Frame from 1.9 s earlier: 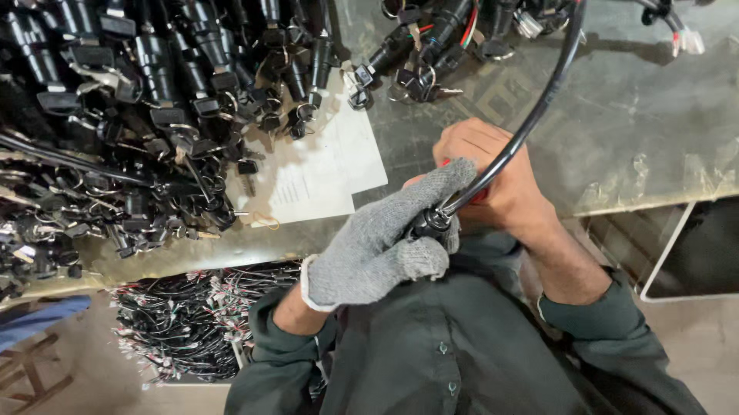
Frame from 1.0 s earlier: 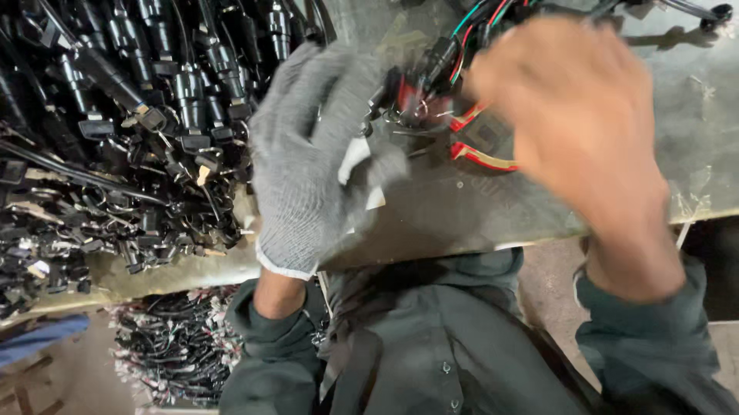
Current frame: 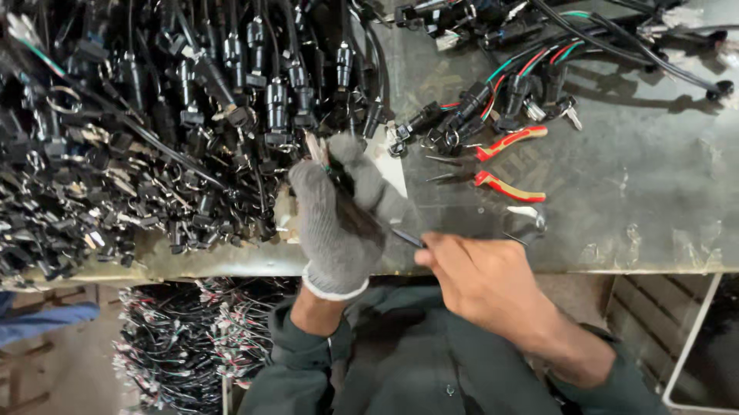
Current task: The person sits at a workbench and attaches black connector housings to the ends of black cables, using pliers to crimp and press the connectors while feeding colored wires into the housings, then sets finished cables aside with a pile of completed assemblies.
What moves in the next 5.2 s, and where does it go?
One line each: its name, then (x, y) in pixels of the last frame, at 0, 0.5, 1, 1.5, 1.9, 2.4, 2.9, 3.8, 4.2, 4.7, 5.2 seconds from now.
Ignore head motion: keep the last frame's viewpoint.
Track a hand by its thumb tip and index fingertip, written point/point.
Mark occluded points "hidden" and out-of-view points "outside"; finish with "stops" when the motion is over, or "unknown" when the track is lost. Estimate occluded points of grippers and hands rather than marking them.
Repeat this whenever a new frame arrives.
red and yellow needle-nose pliers: (485, 166) (485, 166) (485, 166) (485, 166) (485, 166) (485, 166) (485, 166) (489, 173) (580, 198) (490, 226) (493, 228)
black key switch with cable: (404, 236) (550, 296) (435, 206) (438, 226) (439, 219) (449, 201) (447, 208) (409, 166) (477, 216) (455, 230) (459, 229)
left hand: (330, 193)/(355, 170) (527, 324)/(530, 302) (426, 188)/(454, 213) (451, 241)/(441, 213) (456, 236)/(433, 177) (453, 220)/(432, 170) (460, 239)/(468, 215) (415, 192)/(427, 189) (454, 221)/(482, 200) (431, 265)/(441, 195) (462, 249)/(452, 187)
right hand: (435, 260)/(439, 248) (708, 235)/(614, 262) (595, 121)/(531, 135) (462, 225)/(464, 193) (463, 234)/(464, 200) (471, 217)/(463, 190) (456, 224)/(453, 219) (467, 206)/(489, 157) (512, 207)/(516, 190) (457, 212)/(493, 207) (461, 223)/(489, 211)

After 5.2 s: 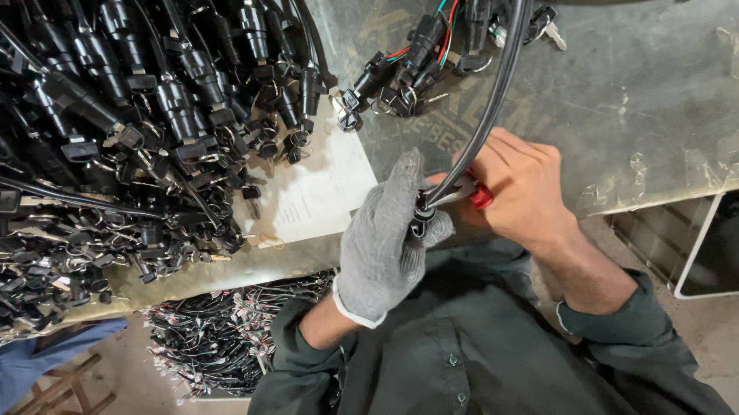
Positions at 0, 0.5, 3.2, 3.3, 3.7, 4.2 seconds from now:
red and yellow needle-nose pliers: (471, 191) (468, 196) (489, 116) stops
black key switch with cable: (430, 205) (439, 186) (238, 83) stops
black key switch with cable: hidden hidden outside outside outside (416, 154)
left hand: (440, 223)/(411, 159) (425, 207)/(422, 161) (394, 160)/(377, 93) (400, 159)/(385, 94) (405, 134)/(364, 72) (433, 189)/(427, 143)
right hand: (438, 186)/(466, 167) (451, 208)/(467, 184) outside unknown

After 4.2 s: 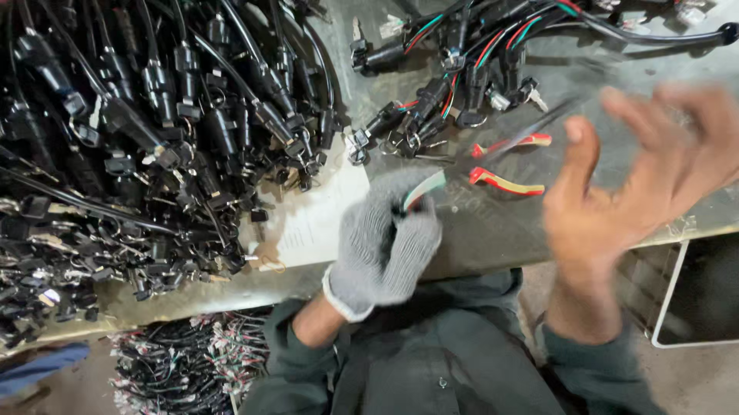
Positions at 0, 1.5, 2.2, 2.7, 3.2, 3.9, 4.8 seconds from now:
black key switch with cable: (421, 194) (555, 326) (384, 212) (400, 247) (400, 241) (402, 219) (413, 218)
left hand: (435, 224)/(431, 185) (528, 362)/(552, 329) (395, 221)/(385, 200) (411, 256)/(404, 252) (414, 252)/(404, 223) (408, 233)/(402, 211) (419, 236)/(429, 224)
right hand: (534, 145)/(559, 129) (690, 320)/(696, 314) (427, 235)/(425, 208) (427, 249)/(423, 210) (422, 243)/(423, 212) (423, 224)/(424, 226) (430, 242)/(416, 231)

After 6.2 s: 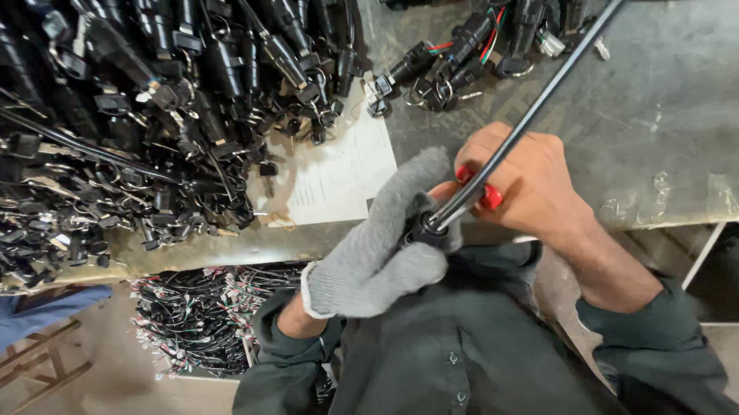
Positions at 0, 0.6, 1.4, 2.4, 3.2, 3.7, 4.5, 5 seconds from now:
red and yellow needle-nose pliers: (476, 193) (485, 198) (488, 214) (499, 125) stops
black key switch with cable: (439, 219) (443, 195) (458, 230) hidden hidden hidden hidden hidden
black key switch with cable: hidden hidden hidden hidden (489, 155) (402, 239) (477, 243) (438, 170)
left hand: (426, 267)/(426, 175) (436, 221)/(426, 167) (456, 276)/(471, 190) (346, 123)/(283, 38) (487, 182)/(497, 164) (396, 279)/(428, 248) (482, 252)/(499, 245) (436, 173)/(433, 148)
right hand: (443, 186)/(471, 173) (478, 194)/(490, 180) (428, 205)/(468, 188) outside (510, 237)/(500, 208) (411, 253)/(405, 221) (711, 183)/(651, 177) (451, 189)/(484, 138)

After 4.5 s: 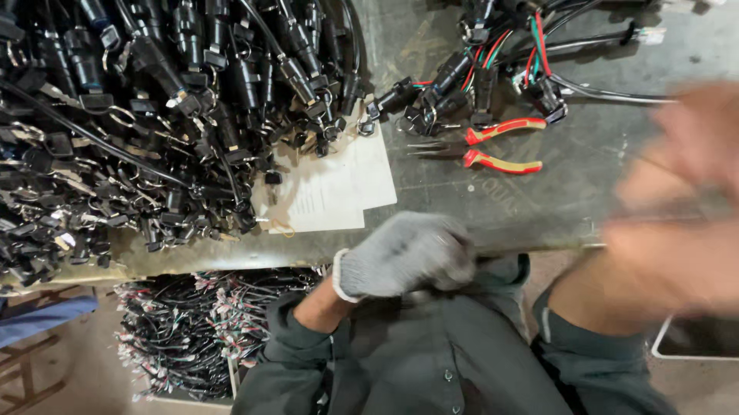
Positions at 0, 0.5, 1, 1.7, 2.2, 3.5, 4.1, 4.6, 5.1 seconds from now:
red and yellow needle-nose pliers: (478, 148) (478, 148) (478, 148) (478, 148) (478, 148) (521, 155) (461, 206) (465, 213) (468, 219)
black key switch with cable: (462, 248) (430, 186) (430, 203) (448, 175) (422, 220) (434, 187) (431, 212) (430, 221) (444, 204)
left hand: (467, 257)/(482, 253) (428, 188)/(425, 166) (444, 219)/(425, 143) (445, 220)/(429, 170) (446, 255)/(452, 233) (415, 204)/(438, 185) (410, 240)/(405, 189) (432, 245)/(422, 183) (424, 230)/(425, 181)
right hand: (650, 194)/(606, 190) (442, 205)/(471, 160) (471, 216)/(460, 184) (456, 200)/(439, 186) (432, 246)/(438, 245) (516, 172)/(529, 145) (439, 200)/(467, 188) (449, 220)/(452, 190) (460, 229)/(475, 207)

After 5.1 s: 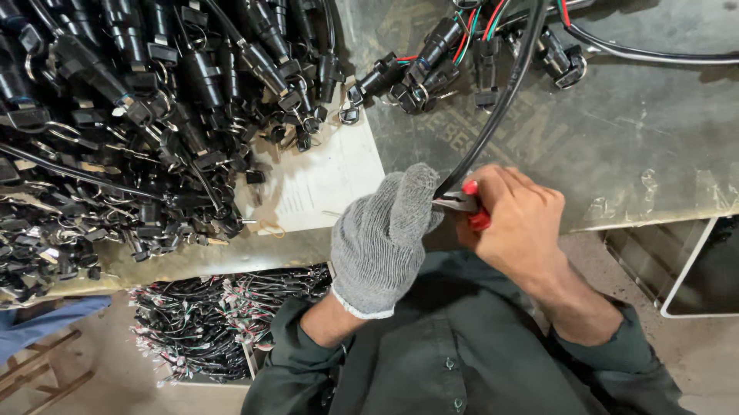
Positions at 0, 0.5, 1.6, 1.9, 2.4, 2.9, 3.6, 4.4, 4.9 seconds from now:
red and yellow needle-nose pliers: (469, 204) (476, 213) (467, 140) stops
black key switch with cable: (441, 191) (447, 225) hidden hidden hidden hidden hidden hidden hidden
black key switch with cable: (563, 48) (563, 48) (568, 15) (471, 132) (457, 114) (388, 243) (529, 278) (408, 197) (431, 156)
left hand: (421, 220)/(418, 169) (439, 270)/(459, 192) (98, 134)/outside (450, 196)/(431, 122) (404, 205)/(410, 186) (324, 248)/(365, 206) (500, 308)/(513, 271) (416, 218)/(386, 166) (437, 217)/(429, 172)
right hand: (461, 213)/(476, 190) (422, 205)/(451, 190) (554, 12)/outside (571, 139)/(553, 140) (460, 145)/(420, 128) (389, 241)/(401, 225) outside (441, 201)/(434, 171) (445, 188)/(436, 179)

